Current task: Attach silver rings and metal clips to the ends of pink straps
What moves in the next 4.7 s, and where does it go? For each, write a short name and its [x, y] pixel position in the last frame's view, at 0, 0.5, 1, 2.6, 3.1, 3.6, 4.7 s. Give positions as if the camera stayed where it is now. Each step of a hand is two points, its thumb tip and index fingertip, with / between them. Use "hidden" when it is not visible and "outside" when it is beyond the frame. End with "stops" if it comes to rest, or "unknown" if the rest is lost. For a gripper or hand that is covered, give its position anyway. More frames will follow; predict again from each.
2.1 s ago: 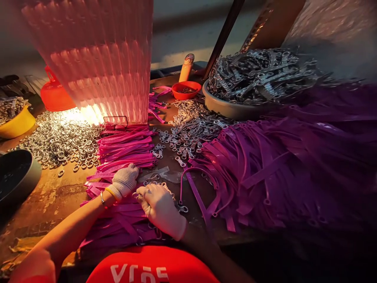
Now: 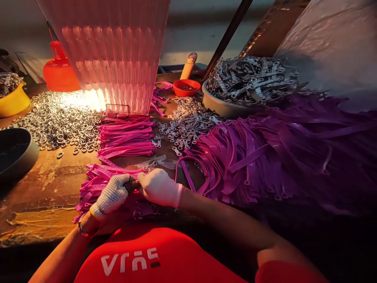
handful of silver rings: hidden [125, 181] [122, 191] hidden hidden hidden hidden
pink strap: hidden hidden hidden [137, 158] [137, 158] [143, 157] [137, 184]
metal clip: hidden [154, 141] [155, 142] [146, 168] [136, 177] [163, 156] [135, 175]
left hand: [138, 185]/[140, 188] [127, 163]/[134, 173] [131, 175]/[129, 182] [117, 166]/[120, 167] [113, 180]/[117, 179] [136, 160]/[136, 160] [138, 178]/[135, 184]
right hand: [140, 188]/[143, 183] [155, 143]/[155, 143] [157, 145]/[154, 145] [145, 167]/[148, 167] [137, 177]/[141, 180] [166, 157]/[161, 157] [144, 179]/[139, 175]

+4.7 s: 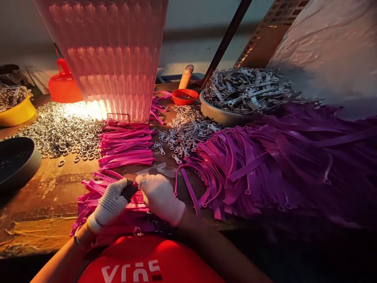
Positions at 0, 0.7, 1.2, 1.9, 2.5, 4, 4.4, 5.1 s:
handful of silver rings: hidden hidden hidden [117, 200] [122, 205] hidden [106, 189] hidden
pink strap: [135, 193] [133, 193] [133, 200] hidden hidden hidden hidden hidden
pink strap: hidden hidden hidden hidden [125, 169] [112, 167] [113, 181] [129, 196]
metal clip: hidden hidden hidden [158, 149] [126, 187] [119, 167] [118, 189] [127, 181]
left hand: [138, 187]/[134, 192] [133, 190]/[135, 195] [131, 189]/[133, 193] [124, 182]/[132, 176] [126, 186]/[126, 197] [110, 181]/[115, 179] [108, 175]/[111, 173] [122, 183]/[123, 192]
right hand: [144, 187]/[139, 183] [139, 191]/[138, 183] [139, 193]/[145, 188] [160, 153]/[161, 150] [130, 189]/[127, 189] [118, 167]/[119, 168] [118, 192]/[118, 196] [132, 183]/[129, 183]

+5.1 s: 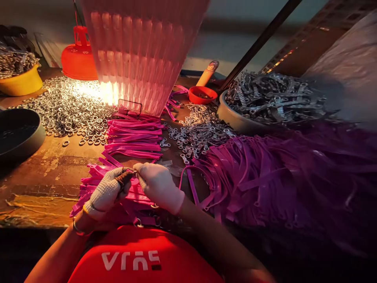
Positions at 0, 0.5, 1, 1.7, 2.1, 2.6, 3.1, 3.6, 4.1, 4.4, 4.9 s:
handful of silver rings: hidden hidden hidden hidden [124, 191] [129, 194] [127, 191] [126, 187] [124, 188] [124, 188] [115, 183]
pink strap: hidden hidden hidden hidden hidden hidden hidden [133, 155] [133, 155] [129, 155] [124, 176]
metal clip: [134, 171] [137, 177] [142, 179] [159, 185] hidden hidden hidden hidden hidden hidden hidden
metal clip: hidden hidden hidden hidden [182, 155] [142, 169] [142, 189] [139, 164] [141, 165] [140, 171] [138, 189]
left hand: [129, 173]/[129, 182] [135, 185]/[135, 190] [140, 184]/[140, 189] [109, 180]/[115, 173] [129, 167]/[139, 177] [138, 180]/[138, 192] [144, 190]/[139, 193] [135, 169]/[136, 172] [129, 172]/[134, 172] [131, 173]/[135, 173] [120, 166]/[123, 162]
right hand: [138, 175]/[135, 173] [146, 178]/[141, 175] [142, 184]/[144, 175] [153, 188]/[163, 186] [183, 160]/[183, 157] [152, 175]/[143, 170] [144, 188]/[146, 194] [140, 166]/[142, 171] [141, 163]/[144, 163] [138, 159]/[140, 161] [139, 190]/[144, 198]

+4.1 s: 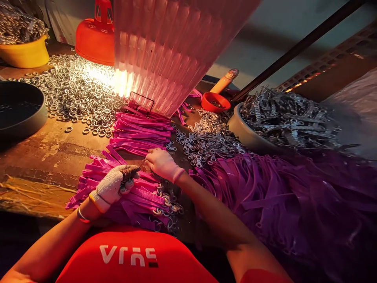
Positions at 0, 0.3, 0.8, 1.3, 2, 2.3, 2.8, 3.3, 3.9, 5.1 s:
handful of silver rings: [126, 186] [126, 185] [118, 179] hidden hidden hidden hidden [130, 186] [130, 188] hidden
pink strap: [137, 152] [135, 152] [133, 177] [133, 201] [144, 193] [145, 197] [141, 183] hidden hidden hidden
metal clip: [144, 163] [145, 170] [145, 192] [134, 167] [139, 179] [141, 182] [157, 180] hidden hidden hidden
left hand: [134, 170]/[138, 170] [135, 171]/[139, 171] [124, 162]/[128, 158] [128, 165]/[124, 176] [140, 185]/[139, 191] [141, 187]/[136, 196] [124, 185]/[131, 180] [141, 162]/[149, 173] [144, 170]/[142, 181] [155, 177]/[148, 182]
right hand: [145, 161]/[147, 161] [143, 156]/[143, 159] [146, 193]/[151, 202] [140, 174]/[133, 168] [141, 185]/[138, 174] [141, 188]/[145, 185] [150, 187]/[158, 184] unknown

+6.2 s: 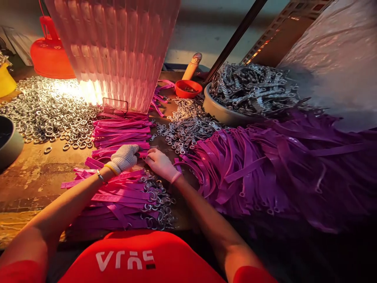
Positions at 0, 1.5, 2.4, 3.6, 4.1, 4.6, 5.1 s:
handful of silver rings: hidden hidden hidden [122, 194] [120, 192] [119, 198] [118, 203]
pink strap: [141, 156] [124, 183] [119, 182] hidden hidden hidden hidden
metal clip: [145, 157] [130, 183] [145, 181] hidden hidden hidden hidden
metal clip: hidden hidden hidden [123, 179] [121, 180] [129, 176] [129, 187]
left hand: [138, 158]/[144, 155] [130, 190]/[129, 194] unknown
right hand: [146, 158]/[145, 161] [137, 184]/[128, 178] [144, 192]/[151, 187] [128, 184]/[119, 177] [125, 188]/[117, 179] [129, 178]/[128, 171] [129, 188]/[134, 187]

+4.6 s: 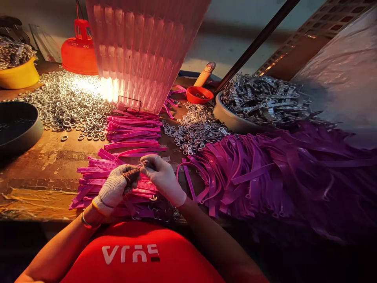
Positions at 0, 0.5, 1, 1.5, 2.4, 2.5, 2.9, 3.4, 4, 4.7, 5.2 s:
handful of silver rings: [131, 184] [131, 188] hidden hidden hidden hidden hidden [120, 167] [121, 183] [129, 184] [143, 177]
pink strap: [135, 155] [135, 155] [140, 162] [145, 169] [138, 179] [137, 182] [135, 169] hidden hidden hidden hidden
metal clip: [142, 165] [141, 176] [169, 155] [148, 158] [137, 171] [138, 174] [144, 170] hidden hidden hidden hidden
metal clip: hidden hidden hidden hidden hidden hidden hidden [177, 132] [167, 136] [141, 170] [153, 166]
right hand: [142, 167]/[141, 161] [141, 176]/[145, 177] [170, 159]/[164, 158] [153, 161]/[147, 159] [139, 175]/[141, 169] [138, 176]/[142, 174] [139, 178]/[145, 174] [177, 135]/[177, 135] [168, 140]/[165, 139] [144, 171]/[143, 168] [154, 167]/[154, 170]

